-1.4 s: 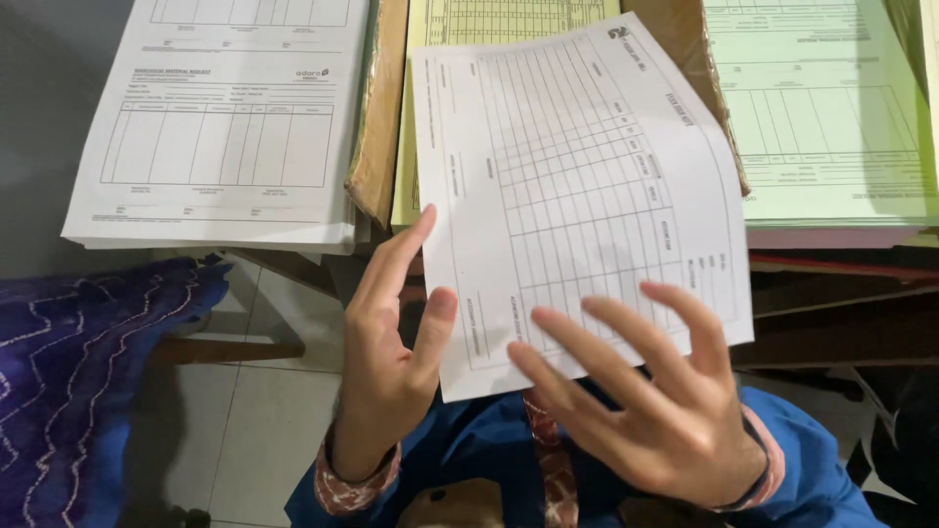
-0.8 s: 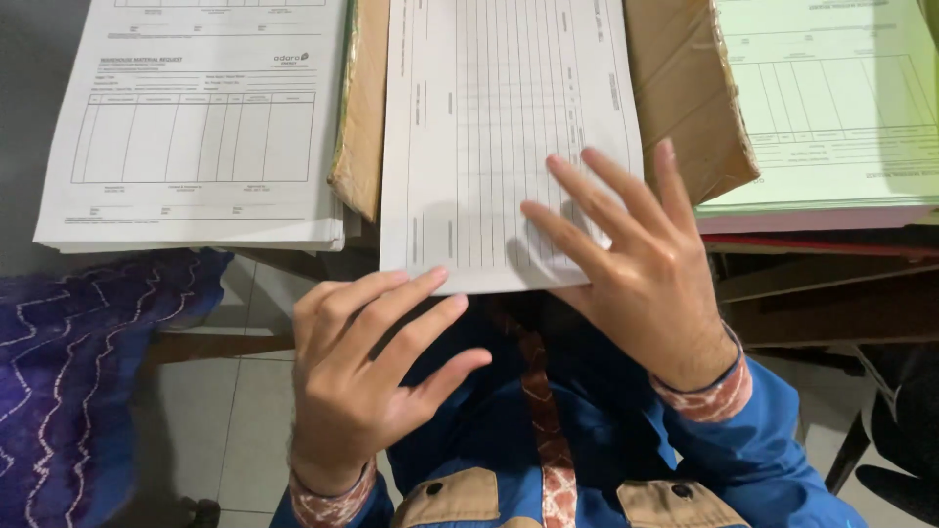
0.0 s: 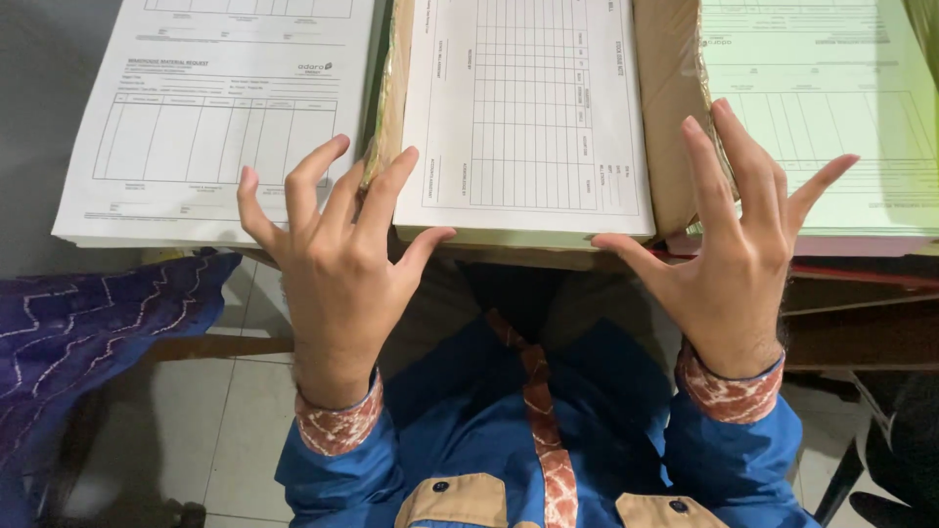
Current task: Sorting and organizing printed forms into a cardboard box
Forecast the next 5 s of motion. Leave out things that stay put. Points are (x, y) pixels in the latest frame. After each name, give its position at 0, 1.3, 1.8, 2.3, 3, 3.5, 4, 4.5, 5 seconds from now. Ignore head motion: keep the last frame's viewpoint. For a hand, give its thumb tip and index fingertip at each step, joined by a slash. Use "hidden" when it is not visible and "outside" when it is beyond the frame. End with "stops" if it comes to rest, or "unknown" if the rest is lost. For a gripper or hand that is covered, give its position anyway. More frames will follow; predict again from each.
yellow form with flower logo: hidden hidden hidden (872, 136) (691, 177) (628, 196) (609, 220) (556, 175) (526, 123)
left hand: (453, 227)/(410, 160) (439, 231)/(397, 162) (438, 232)/(392, 164) (470, 238)/(382, 149) (466, 80)/(443, 105) (494, 362)/(495, 380) (589, 417)/(576, 422) (620, 407)/(629, 394) (565, 280)/(577, 273)

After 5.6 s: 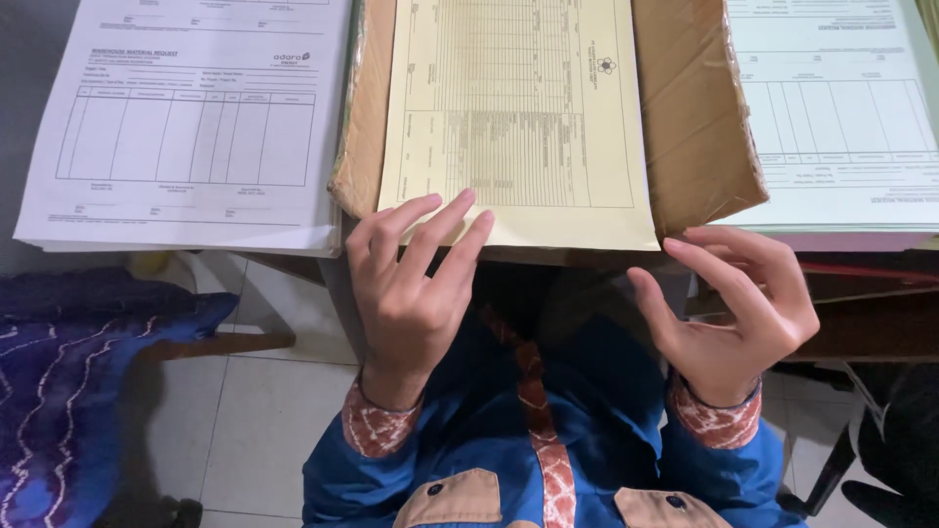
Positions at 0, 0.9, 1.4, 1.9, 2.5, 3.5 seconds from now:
yellow form with flower logo: (516, 88) (492, 76) (492, 76) (492, 76) hidden hidden
white warehouse material request form: (191, 88) (191, 88) (150, 112) (64, 145) (403, 134) (422, 94)
left hand: (476, 218)/(489, 220) (430, 237)/(369, 152) (312, 277)/(206, 211) (181, 268)/(163, 291) (488, 287)/(494, 268) (325, 240)/(278, 206)
right hand: (635, 254)/(671, 244) (600, 228)/(722, 138) (623, 211)/(738, 128) unknown

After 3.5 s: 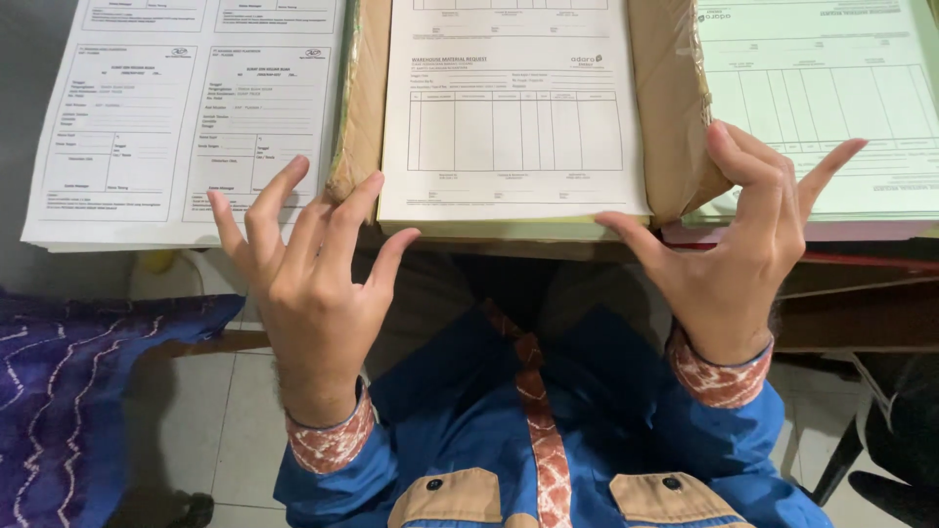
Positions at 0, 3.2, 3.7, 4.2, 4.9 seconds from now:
yellow form with dense tables: hidden hidden hidden (618, 232) (523, 112)
left hand: (416, 221)/(382, 187) (418, 205)/(384, 175) (453, 148)/(475, 131) (509, 423)/(475, 419) (597, 222)/(618, 205)

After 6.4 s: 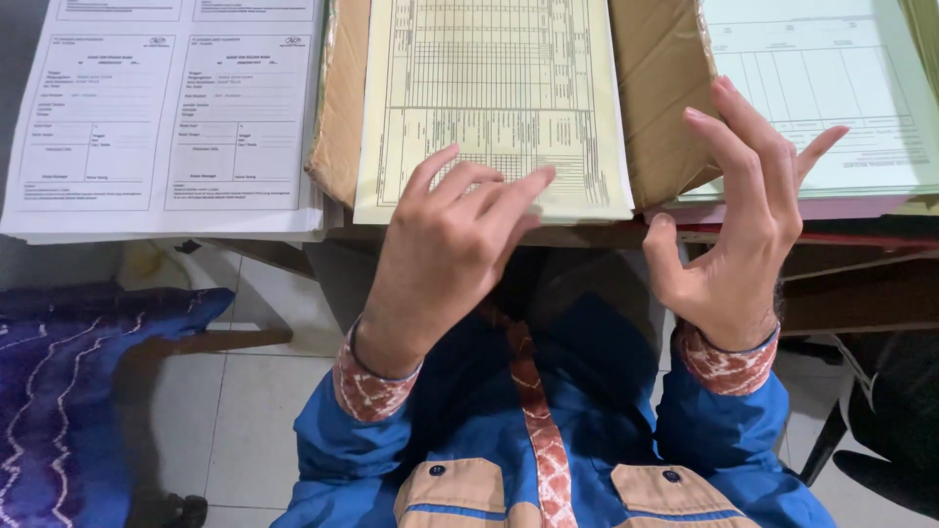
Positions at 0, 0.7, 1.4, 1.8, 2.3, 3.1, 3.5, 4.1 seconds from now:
yellow form with dense tables: (491, 88) (489, 91) (485, 86) (483, 79) (482, 62) (486, 90) stops
bunch of yellow, white and green forms: (543, 198) (559, 154) (544, 105) (554, 119) (543, 90) (553, 130) (543, 118) (531, 104)
left hand: (545, 217)/(546, 169) (547, 193)/(529, 187) (514, 163)/(524, 125) (523, 187)/(514, 170) (506, 168)/(540, 142) (535, 173)/(517, 166) (533, 164)/(506, 158) (493, 128)/(485, 95)
right hand: (659, 214)/(680, 122) (680, 202)/(667, 134) (675, 196)/(665, 136) (668, 194)/(660, 137) (663, 197)/(655, 141) (655, 191)/(652, 146) stops

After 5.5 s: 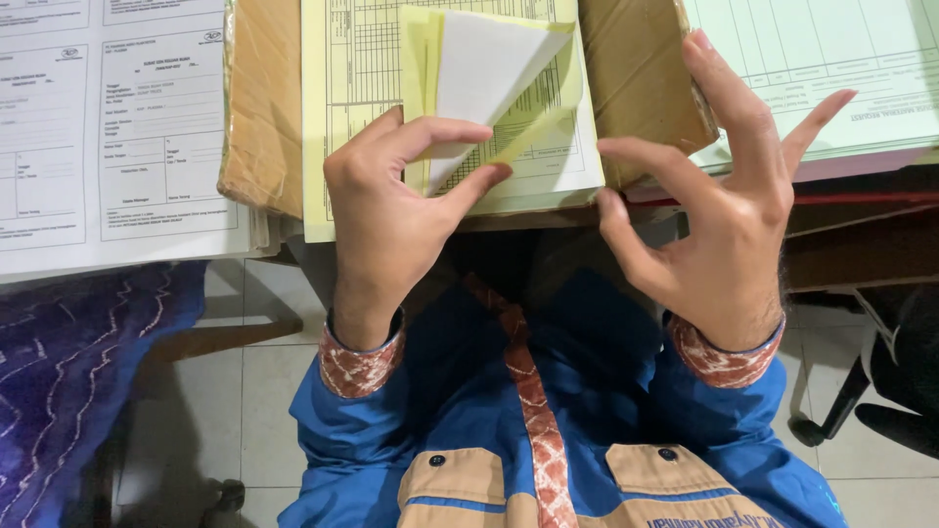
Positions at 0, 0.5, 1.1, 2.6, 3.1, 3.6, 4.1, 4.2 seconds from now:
yellow form with dense tables: (437, 76) (436, 78) (436, 79) (440, 75) (442, 76) (443, 81) (444, 98) (442, 92)
bunch of yellow, white and green forms: (491, 88) (477, 78) (480, 79) (522, 118) (527, 135) (520, 129) (513, 113) (508, 104)
left hand: (507, 165)/(481, 130) (526, 182)/(471, 102) (471, 134)/(420, 59) (547, 223)/(515, 163) (495, 207)/(519, 160) (543, 205)/(501, 168) (505, 175)/(485, 158) (506, 174)/(492, 157)
right hand: (603, 178)/(598, 164) (580, 177)/(591, 192) (581, 176)/(588, 189) (588, 178)/(589, 191) (579, 179)/(573, 180) (628, 207)/(598, 114) (635, 195)/(617, 118) (662, 206)/(644, 168)

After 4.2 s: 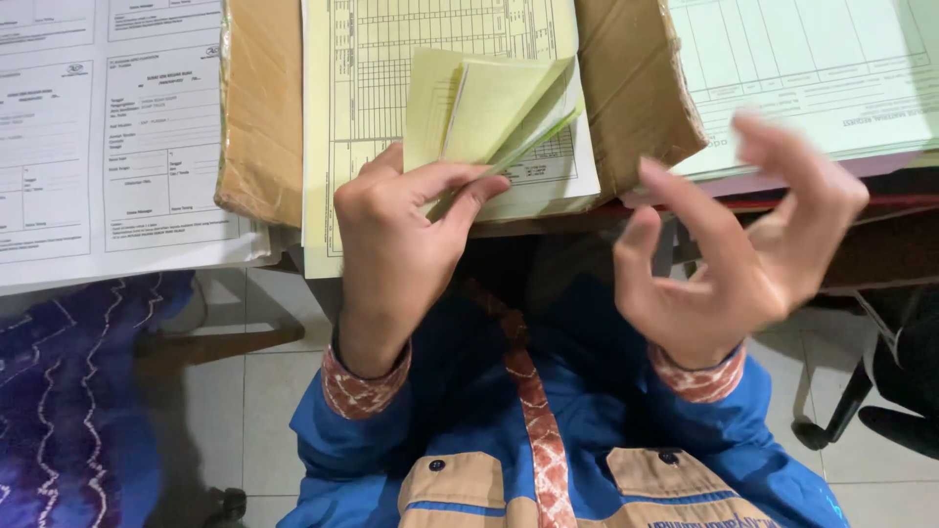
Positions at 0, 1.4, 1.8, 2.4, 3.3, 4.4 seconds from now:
yellow form with dense tables: (437, 103) (426, 91) (419, 91) (430, 91) (425, 83) (432, 87)
bunch of yellow, white and green forms: (502, 114) (504, 118) (501, 111) (515, 114) (518, 116) (516, 141)
left hand: (501, 182)/(487, 166) (511, 161)/(502, 156) (496, 132)/(496, 119) (512, 172)/(491, 184) (510, 171)/(489, 174) (536, 198)/(504, 183)
right hand: (654, 213)/(636, 177) (562, 216)/(578, 171) (548, 214)/(595, 159) (550, 216)/(594, 151) (549, 216)/(595, 146) (614, 224)/(631, 216)

